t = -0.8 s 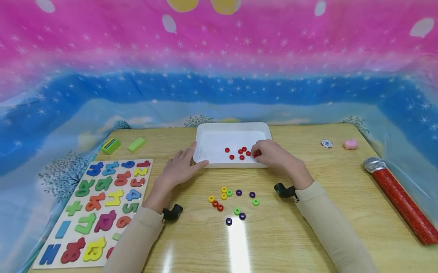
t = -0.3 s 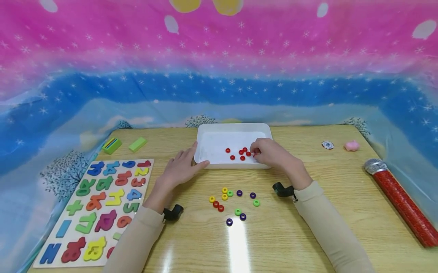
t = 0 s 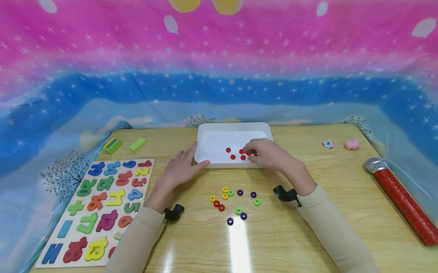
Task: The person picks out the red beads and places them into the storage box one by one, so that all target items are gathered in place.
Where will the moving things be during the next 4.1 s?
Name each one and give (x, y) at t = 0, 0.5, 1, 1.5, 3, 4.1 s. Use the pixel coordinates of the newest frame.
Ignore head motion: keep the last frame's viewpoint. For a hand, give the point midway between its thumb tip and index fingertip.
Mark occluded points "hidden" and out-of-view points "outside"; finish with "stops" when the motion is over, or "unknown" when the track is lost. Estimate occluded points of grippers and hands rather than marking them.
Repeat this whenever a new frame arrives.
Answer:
red bead: (222, 207) (222, 207) (222, 207) (220, 208) (250, 153) (249, 156)
right hand: (247, 156) (229, 185) (221, 207) (223, 211) (248, 156) (224, 185)

